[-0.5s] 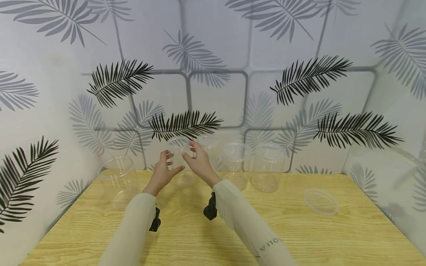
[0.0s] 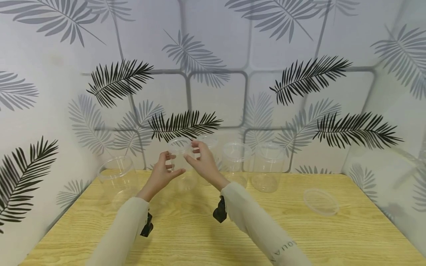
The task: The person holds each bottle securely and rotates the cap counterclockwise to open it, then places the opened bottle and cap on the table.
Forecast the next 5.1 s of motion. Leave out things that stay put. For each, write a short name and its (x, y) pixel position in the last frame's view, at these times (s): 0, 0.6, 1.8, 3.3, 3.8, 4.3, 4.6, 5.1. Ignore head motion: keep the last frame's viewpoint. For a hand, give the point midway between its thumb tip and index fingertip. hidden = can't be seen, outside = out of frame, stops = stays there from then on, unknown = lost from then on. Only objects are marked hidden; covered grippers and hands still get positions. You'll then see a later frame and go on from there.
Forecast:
tall clear plastic jar: (182, 167) (189, 174) (217, 190) (221, 198) stops
small clear screw lid: (180, 144) (187, 149) (217, 163) (222, 169) (220, 166) stops
left hand: (182, 158) (188, 163) (216, 176) stops
right hand: (191, 146) (196, 148) (220, 159) (224, 165) stops

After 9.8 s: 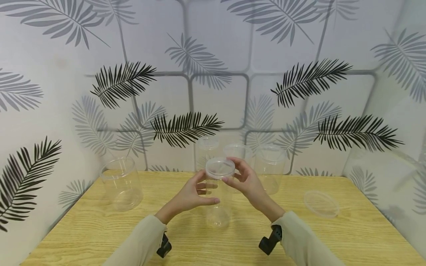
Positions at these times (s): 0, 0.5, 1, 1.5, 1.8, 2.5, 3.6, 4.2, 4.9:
tall clear plastic jar: (219, 198) (219, 202) (219, 202) (207, 192) (195, 186) (171, 171) (164, 170) stops
small clear screw lid: (220, 168) (221, 169) (224, 163) (242, 160) (252, 165) (275, 181) (290, 201) (288, 205) (289, 206)
left hand: (218, 180) (219, 182) (219, 183) (206, 179) (196, 176) (175, 160) (167, 160) (166, 160) (165, 156)
right hand: (224, 166) (225, 164) (228, 159) (245, 158) (254, 162) (274, 174) (279, 192) (276, 198) (278, 189)

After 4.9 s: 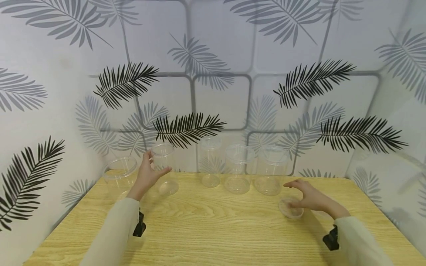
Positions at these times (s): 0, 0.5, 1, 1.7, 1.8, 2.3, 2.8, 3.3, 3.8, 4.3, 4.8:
left hand: (167, 157) (165, 148) (169, 140) (194, 147) (197, 149) (202, 154) (203, 158) (203, 155) (208, 155) stops
right hand: (280, 190) (278, 172) (270, 157) (250, 151) (246, 151) (231, 148) (222, 145) (218, 142) stops

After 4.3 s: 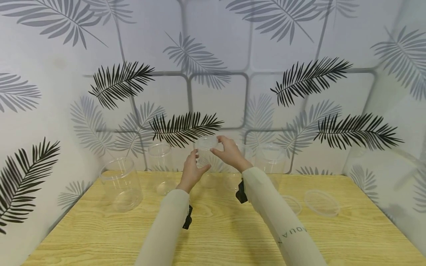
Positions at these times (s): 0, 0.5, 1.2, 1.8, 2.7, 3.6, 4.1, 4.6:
tall clear plastic jar: (207, 162) (207, 161) (209, 168) (216, 185) (220, 191) stops
small frosted screw lid: (207, 141) (207, 140) (209, 143) (216, 156) (221, 162) stops
left hand: (206, 154) (207, 152) (208, 156) (213, 167) (220, 174) (220, 177) (217, 175) (217, 175)
right hand: (215, 142) (215, 140) (217, 143) (222, 152) (223, 159) stops

